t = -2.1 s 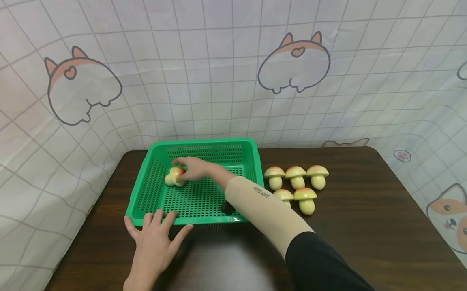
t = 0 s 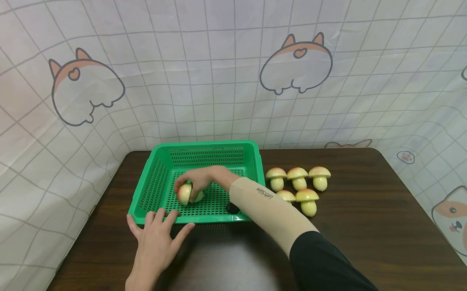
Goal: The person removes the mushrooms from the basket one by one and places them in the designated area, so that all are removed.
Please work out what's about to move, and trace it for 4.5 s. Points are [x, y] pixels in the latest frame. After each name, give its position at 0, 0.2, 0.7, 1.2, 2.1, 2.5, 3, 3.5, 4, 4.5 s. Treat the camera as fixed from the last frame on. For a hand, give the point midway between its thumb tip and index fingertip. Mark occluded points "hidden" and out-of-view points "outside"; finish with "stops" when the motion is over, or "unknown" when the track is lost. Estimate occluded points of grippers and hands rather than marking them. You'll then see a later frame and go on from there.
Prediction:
yellow toy mushroom with a red-tinted cap: [189, 194] [191, 193] [194, 184] [202, 172] [231, 166] [247, 164] [271, 166] [307, 175] [329, 185] [336, 195]
right hand: [185, 195] [186, 194] [189, 185] [196, 174] [224, 168] [240, 164] [262, 165] [299, 172] [320, 178] [326, 189]

